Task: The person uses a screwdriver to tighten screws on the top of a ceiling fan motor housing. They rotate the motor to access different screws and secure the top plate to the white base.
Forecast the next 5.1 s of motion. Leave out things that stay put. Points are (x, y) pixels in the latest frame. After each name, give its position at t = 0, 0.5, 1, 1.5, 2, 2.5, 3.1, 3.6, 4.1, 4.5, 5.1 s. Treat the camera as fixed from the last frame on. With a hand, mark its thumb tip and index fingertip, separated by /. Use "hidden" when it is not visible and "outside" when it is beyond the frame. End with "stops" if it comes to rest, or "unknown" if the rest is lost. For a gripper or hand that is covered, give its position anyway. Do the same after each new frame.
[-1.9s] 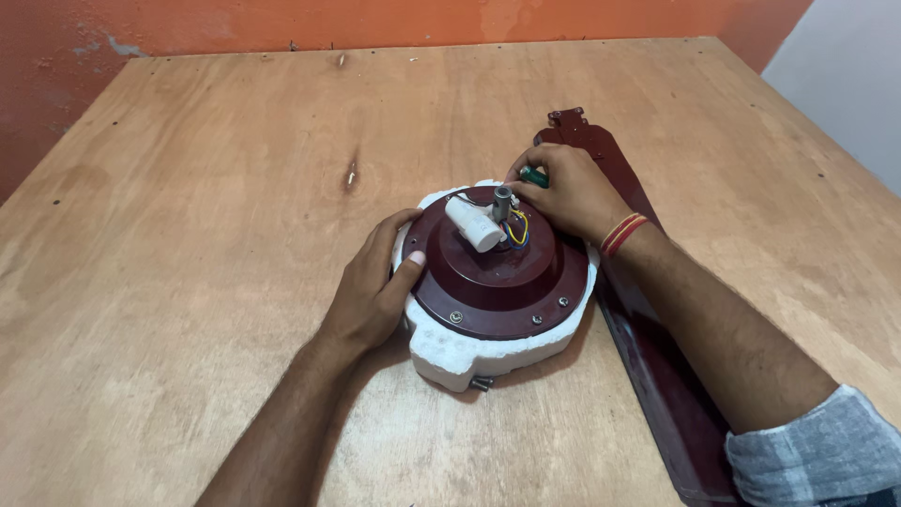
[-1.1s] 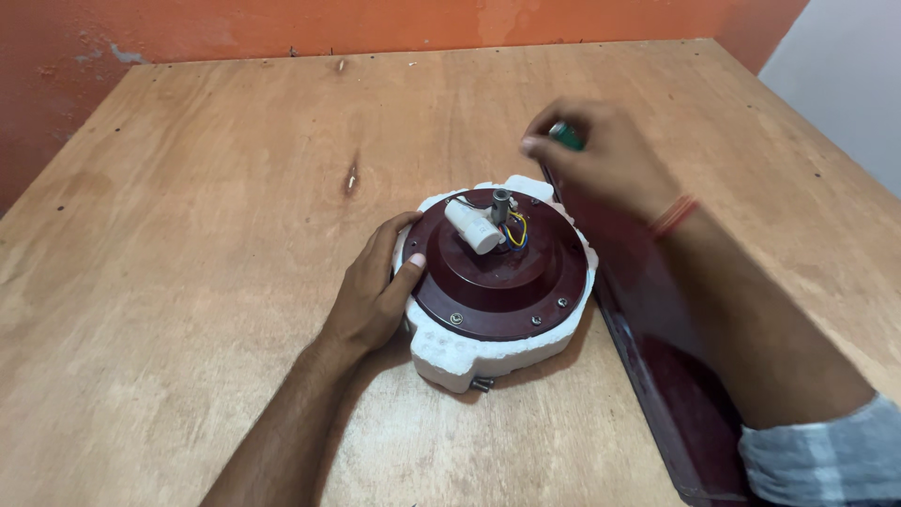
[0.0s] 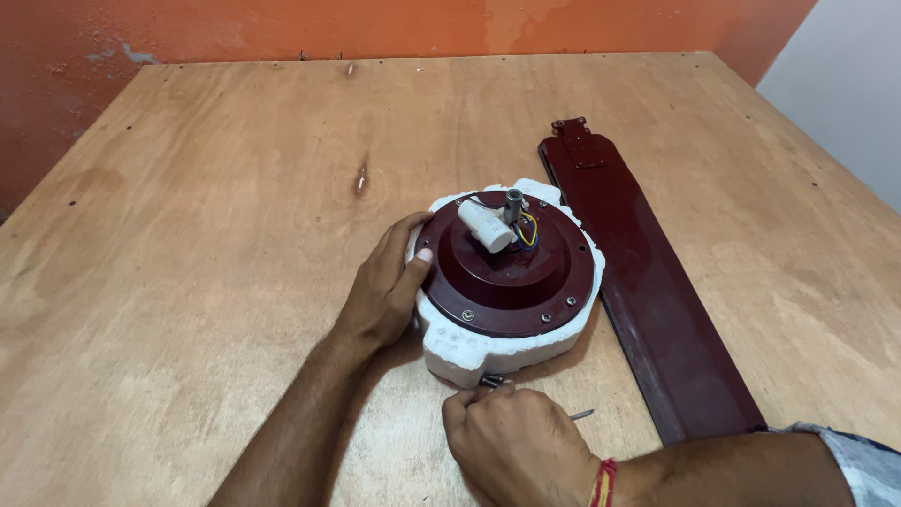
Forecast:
green screwdriver: (577, 415) (579, 412) (585, 411) (577, 397) (577, 392) (593, 402) (580, 204) (570, 173) (564, 176) stops
right hand: (484, 438)/(490, 403) (493, 437)/(500, 395) (493, 440)/(503, 407) (490, 440)/(503, 420) (490, 440)/(505, 427) (495, 446)/(504, 427) (553, 221)/(544, 188) (554, 186)/(541, 171) (540, 188)/(534, 179) (532, 175)/(533, 166) (547, 173)/(535, 158)

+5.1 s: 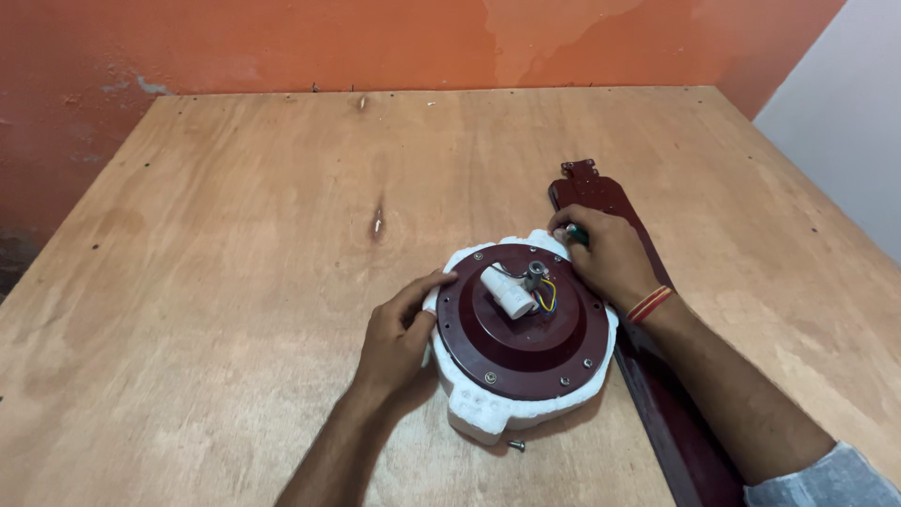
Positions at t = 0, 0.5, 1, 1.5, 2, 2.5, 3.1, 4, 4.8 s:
green screwdriver: (579, 235) (561, 249) (551, 247) (632, 224) (457, 350) (443, 344) (436, 338) (505, 486) (558, 347)
white capacitor on motor shaft: (507, 292) (507, 292) (507, 292) (507, 292) (498, 283) (489, 275) (500, 276) (520, 323) (520, 323)
left hand: (433, 315)/(458, 284) (430, 309)/(457, 280) (431, 311)/(457, 281) (443, 327)/(447, 276) (410, 319)/(432, 279) (408, 320)/(433, 279) (411, 320)/(439, 279) (450, 331)/(445, 328) (438, 312)/(449, 291)
right hand: (566, 236)/(554, 221) (566, 256)/(539, 242) (554, 250)/(539, 240) (596, 221)/(575, 199) (466, 337)/(449, 323) (458, 334)/(447, 323) (454, 327)/(451, 306) outside/(511, 482) (508, 374)/(514, 331)

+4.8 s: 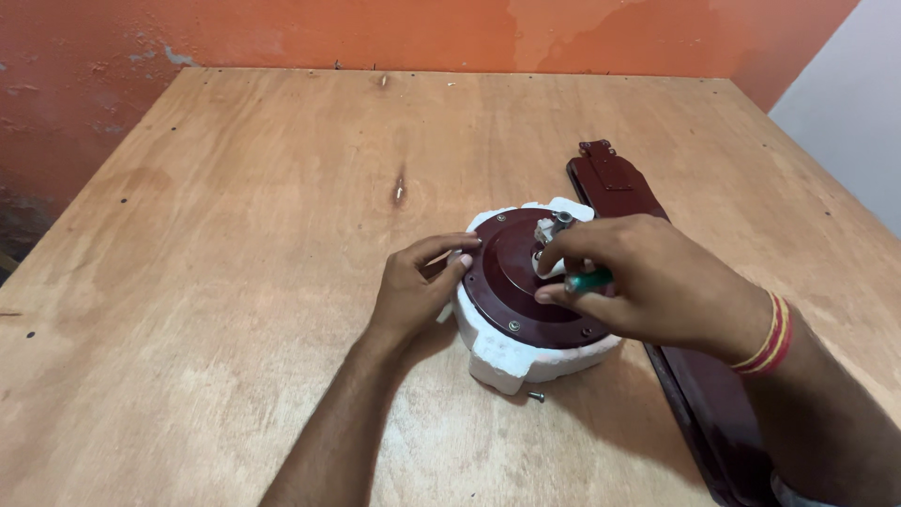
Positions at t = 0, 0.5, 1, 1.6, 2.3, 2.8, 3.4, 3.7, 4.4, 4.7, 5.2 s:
green screwdriver: (591, 282) (602, 239) (596, 207) (581, 215) (508, 220) (495, 234) (492, 232) (488, 233) (489, 239) (481, 236) (487, 245)
left hand: (469, 261)/(480, 243) (466, 249)/(478, 234) (444, 246)/(466, 243) (469, 272)/(473, 267) (474, 291)/(471, 263) (471, 281)/(466, 244) (469, 281)/(467, 246) (462, 275)/(457, 245) (470, 277)/(473, 258) (474, 273)/(484, 259) (481, 264)/(476, 257)
right hand: (543, 305)/(548, 269) (548, 250)/(553, 235) (579, 218)/(583, 226) (583, 190)/(573, 199) (526, 214)/(514, 187) (509, 222)/(500, 195) (503, 221)/(495, 187) (481, 221)/(492, 197) (473, 219)/(473, 207) (482, 216)/(470, 195) (468, 223)/(498, 224)

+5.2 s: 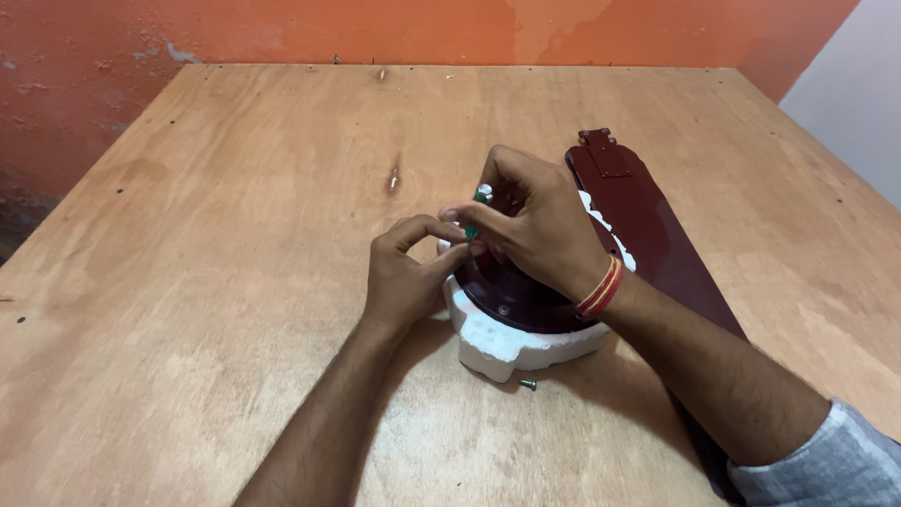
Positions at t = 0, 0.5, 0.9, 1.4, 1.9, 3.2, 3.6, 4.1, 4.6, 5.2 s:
green screwdriver: (473, 228) (466, 225) (458, 218) (459, 216) (456, 218) (458, 217) (473, 219) (475, 225) (485, 201) (505, 202)
small metal screw: (528, 383) (528, 383) (528, 383) (528, 383) (528, 383) (528, 383) (528, 383) hidden hidden (466, 240)
left hand: (471, 251)/(466, 244) (470, 252)/(468, 233) (458, 242)/(470, 241) (472, 249)/(468, 232) (465, 252)/(465, 234) (467, 255)/(470, 243) (436, 240)/(425, 216) (514, 410)/(500, 405) (462, 279)/(450, 258) (462, 245)/(469, 234)
right hand: (453, 205)/(484, 207) (454, 214)/(473, 201) (462, 205)/(461, 181) (470, 215)/(460, 166) (466, 208)/(449, 162) (466, 215)/(455, 178) (449, 230)/(467, 185) (446, 221)/(466, 213) (487, 166)/(486, 176) (497, 149)/(484, 155)

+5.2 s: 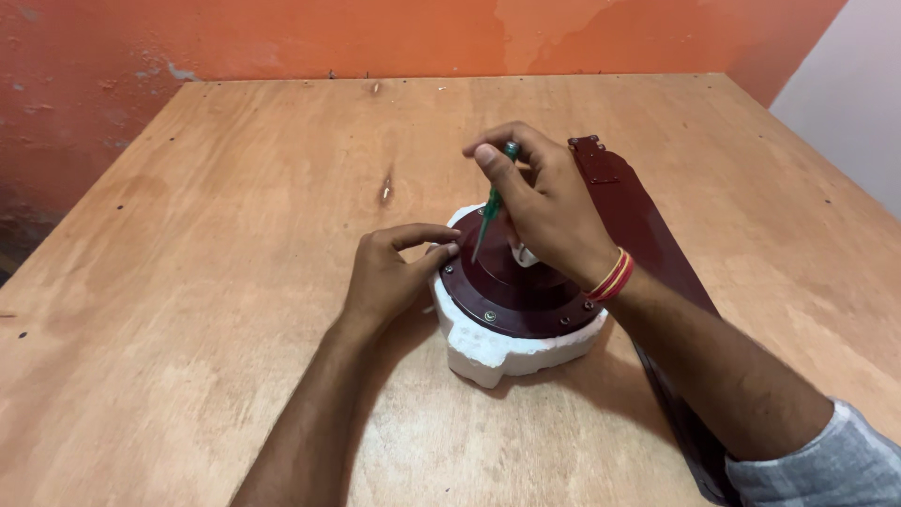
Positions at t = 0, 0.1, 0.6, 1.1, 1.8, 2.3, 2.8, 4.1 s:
green screwdriver: (491, 203) (490, 194) (468, 186) (467, 193) (457, 197) stops
left hand: (453, 246)/(460, 236) (451, 247)/(458, 235) (452, 248)/(453, 221) (451, 248)/(446, 216) (452, 244)/(453, 232) stops
right hand: (482, 152)/(471, 158) (484, 153)/(476, 140) (450, 151)/(455, 147) (449, 166)/(459, 165) (445, 182)/(428, 154) (447, 185)/(420, 150) (442, 182)/(453, 163) (429, 196)/(477, 181)

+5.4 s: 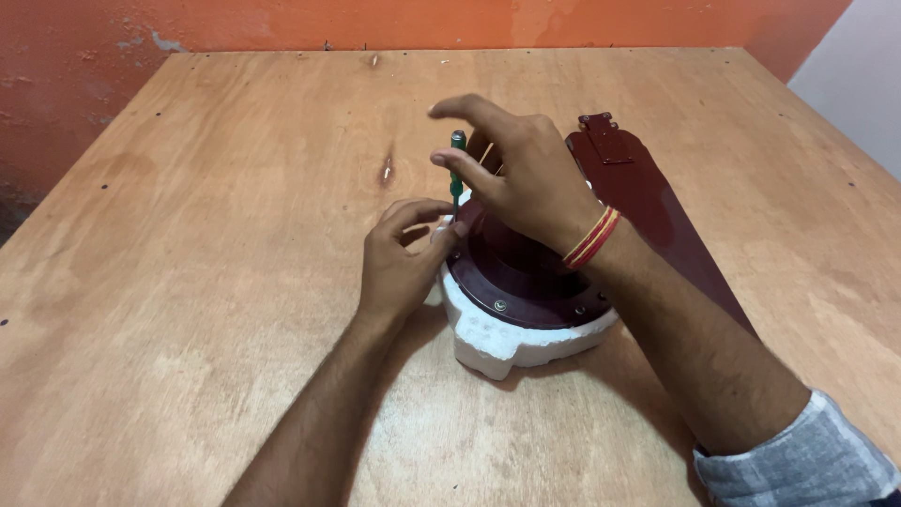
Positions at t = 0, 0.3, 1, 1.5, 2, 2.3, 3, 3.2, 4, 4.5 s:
green screwdriver: (456, 179) (451, 182) (451, 182) (457, 186) (456, 185) (446, 178) (451, 185) (457, 192) (455, 198) (454, 190)
right hand: (437, 160)/(444, 124) (444, 165)/(430, 132) (445, 162)/(433, 135) (445, 168)/(469, 141) (445, 169)/(471, 153) (454, 176)/(444, 132) (453, 164)/(431, 145) (440, 179)/(470, 156) (434, 192)/(464, 146) (446, 163)/(459, 146)

